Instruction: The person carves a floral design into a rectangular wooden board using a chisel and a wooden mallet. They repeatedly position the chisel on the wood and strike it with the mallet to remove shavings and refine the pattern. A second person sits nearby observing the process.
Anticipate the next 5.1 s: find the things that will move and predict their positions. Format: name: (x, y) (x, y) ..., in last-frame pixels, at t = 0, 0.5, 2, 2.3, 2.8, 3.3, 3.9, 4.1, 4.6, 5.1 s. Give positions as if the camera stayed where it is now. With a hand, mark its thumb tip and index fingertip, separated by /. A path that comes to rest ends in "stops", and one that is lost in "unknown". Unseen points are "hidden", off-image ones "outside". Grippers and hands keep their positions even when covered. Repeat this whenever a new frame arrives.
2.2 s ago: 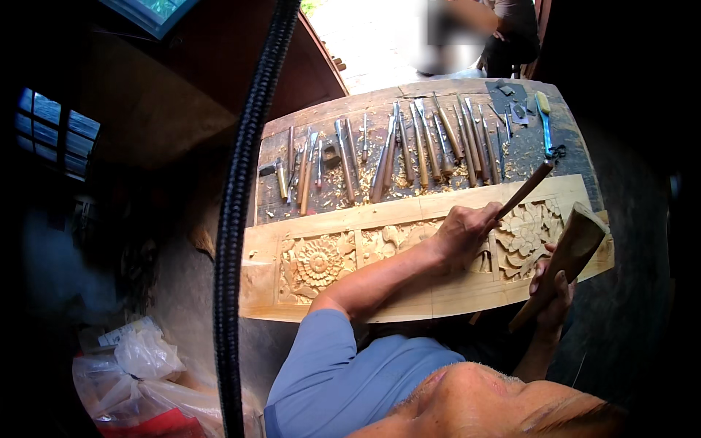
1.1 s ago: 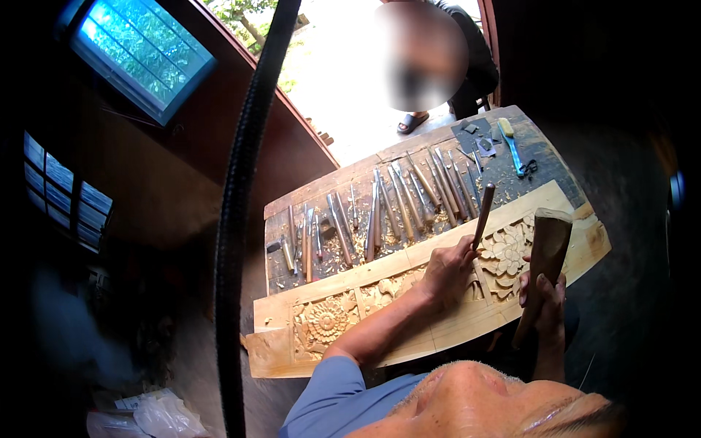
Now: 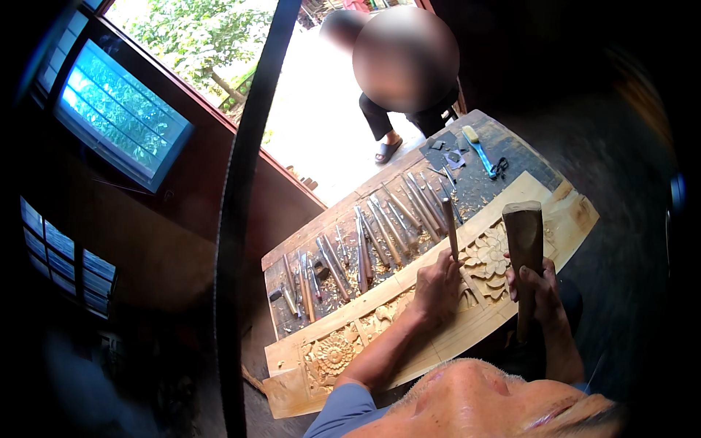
wooden-handled chisel: (452, 237) (450, 240) (435, 241) (438, 241) (448, 240) (450, 237) (453, 236) (453, 236) (446, 244) (454, 285)
left hand: (458, 265)/(458, 255) (457, 266)/(458, 256) (451, 260)/(448, 263) (445, 258)/(446, 260) (456, 270)/(458, 263) (456, 267)/(456, 255) (457, 267)/(456, 254) (457, 266)/(456, 253) (456, 272)/(457, 261) (477, 318)/(474, 307)
right hand: (522, 267)/(509, 257) (522, 270)/(510, 260) (511, 272)/(506, 271) (513, 275)/(510, 274) (522, 271)/(508, 260) (523, 269)/(511, 259) (525, 268)/(511, 258) stops

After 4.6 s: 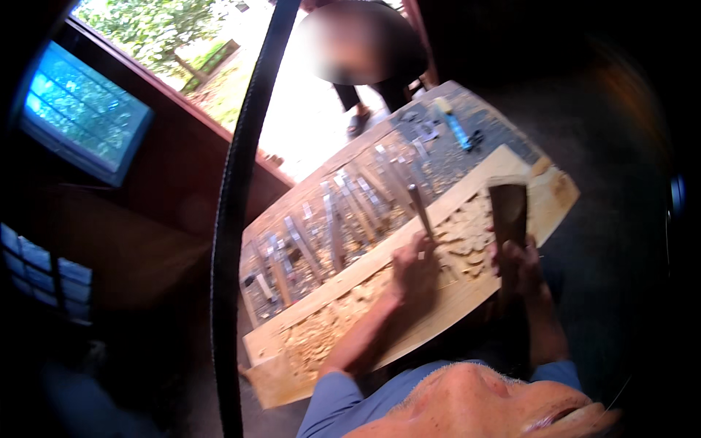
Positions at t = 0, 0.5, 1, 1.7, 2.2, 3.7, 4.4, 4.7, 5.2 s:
wooden-handled chisel: (424, 219) (433, 261) (430, 257) (425, 248) (430, 246) (435, 281) (417, 279) (359, 285) (330, 342)
wooden mallet: (510, 235) (513, 236) (512, 237) (517, 238) (518, 239) (515, 243) (527, 191) (527, 209) (526, 215)
left hand: (435, 247)/(435, 236) (459, 294)/(454, 283) (456, 294)/(453, 284) (452, 286)/(449, 275) (452, 284)/(451, 276) (459, 318)/(458, 306) (458, 306)/(453, 293) (421, 287)/(407, 274) (371, 325)/(331, 292)
right hand: (507, 241)/(494, 232) (511, 237)/(494, 228) (512, 240)/(495, 231) (518, 234)/(498, 229) (520, 232)/(499, 228) (517, 241)/(494, 238) (517, 202)/(530, 180) (520, 221)/(528, 196) (435, 328)/(401, 330)

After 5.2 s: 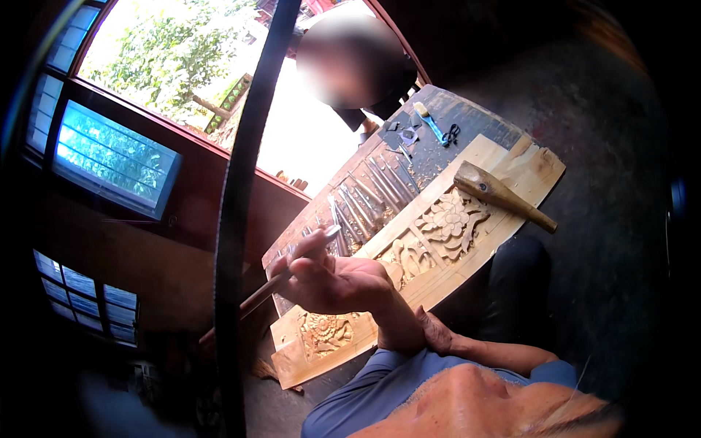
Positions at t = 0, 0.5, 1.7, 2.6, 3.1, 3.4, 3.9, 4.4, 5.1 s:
wooden-handled chisel: (274, 285) (297, 286) (375, 242) (370, 267) (375, 267) (383, 271) (383, 265) (394, 262) (398, 254)
left hand: (292, 272)/(278, 257) (337, 256)/(314, 247) (413, 247)/(406, 241) (416, 264)/(406, 258) (412, 275)/(403, 269) (415, 283)/(409, 277) (415, 281)/(407, 275) stops
right hand: (415, 307)/(392, 313) (416, 333)/(413, 338) (427, 335)/(420, 329) (413, 350)/(405, 342) (469, 344)/(469, 341) (505, 371)/(501, 368) (542, 244)/(539, 242) (569, 247)/(566, 246) (557, 263)/(554, 262)

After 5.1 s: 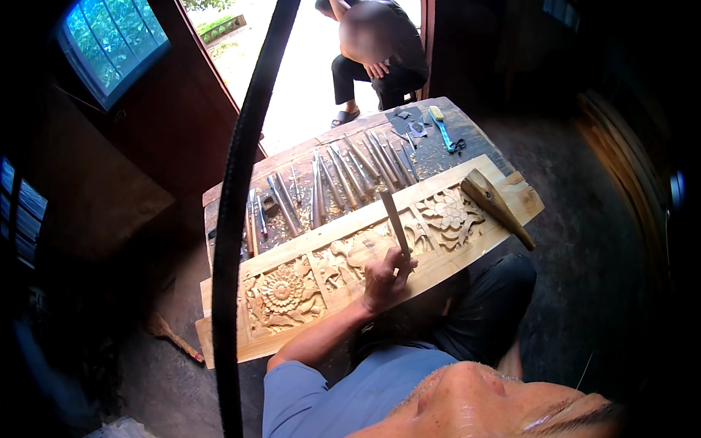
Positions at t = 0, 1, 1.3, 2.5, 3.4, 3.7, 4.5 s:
wooden-handled chisel: (398, 230) (382, 239) (380, 238) (372, 237) (372, 196) (372, 198) (416, 191)
wooden mallet: (495, 205) (493, 201) (490, 203) (518, 199) (506, 219) (506, 216) (505, 198)
left hand: (413, 261)/(405, 257) (404, 266)/(400, 256) (405, 266)/(401, 256) (401, 263)/(397, 252) (405, 213)/(399, 206) (405, 214)/(400, 206) (416, 211)/(416, 209)
right hand: (500, 289)/(496, 288) (504, 216)/(510, 200) (493, 218)/(501, 194) (533, 202)/(515, 189) (505, 223)/(491, 223) (505, 222)/(490, 224) (492, 209)/(497, 187)

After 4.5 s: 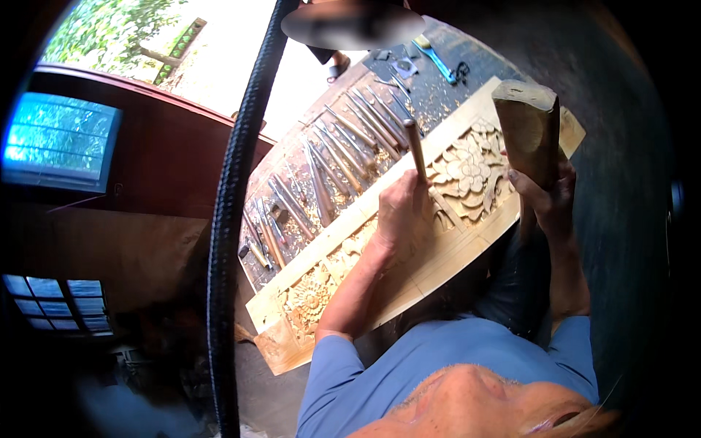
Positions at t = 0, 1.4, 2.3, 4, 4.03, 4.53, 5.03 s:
wooden-handled chisel: (417, 157) (408, 153) (412, 152) (404, 143) (403, 140) (400, 142) (413, 146)
wooden mallet: (531, 153) (473, 109) hidden hidden hidden (528, 122) (480, 103)
right hand: (516, 172)/(518, 137) (479, 92)/(466, 55) (488, 79)/(460, 41) (507, 69)/(495, 27) (509, 71)/(497, 30) (498, 71)/(494, 47) (494, 72)/(485, 50)

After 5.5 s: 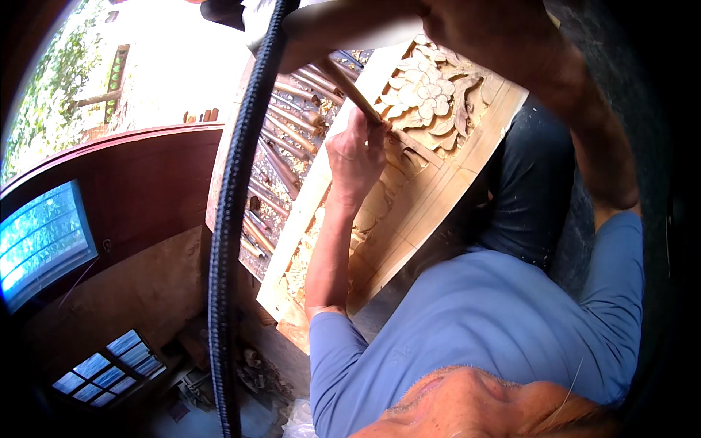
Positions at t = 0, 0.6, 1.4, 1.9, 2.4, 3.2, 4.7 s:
wooden-handled chisel: (357, 99) (334, 95) (285, 197) (311, 180) (314, 180) (317, 173) (320, 166)
wooden mallet: (367, 24) (447, 49) (504, 80) (502, 79) (500, 82) (503, 81) (502, 75)
left hand: (383, 123)/(373, 115) (376, 123)/(369, 118) (329, 177)/(325, 176) (363, 171)/(356, 169) (365, 171)/(359, 168) (367, 169)/(361, 165) (371, 165)/(365, 162)
right hand: outside outside (492, 62)/(469, 52) (484, 60)/(468, 53) (485, 64)/(472, 59) (484, 60)/(472, 55) (490, 57)/(476, 49)

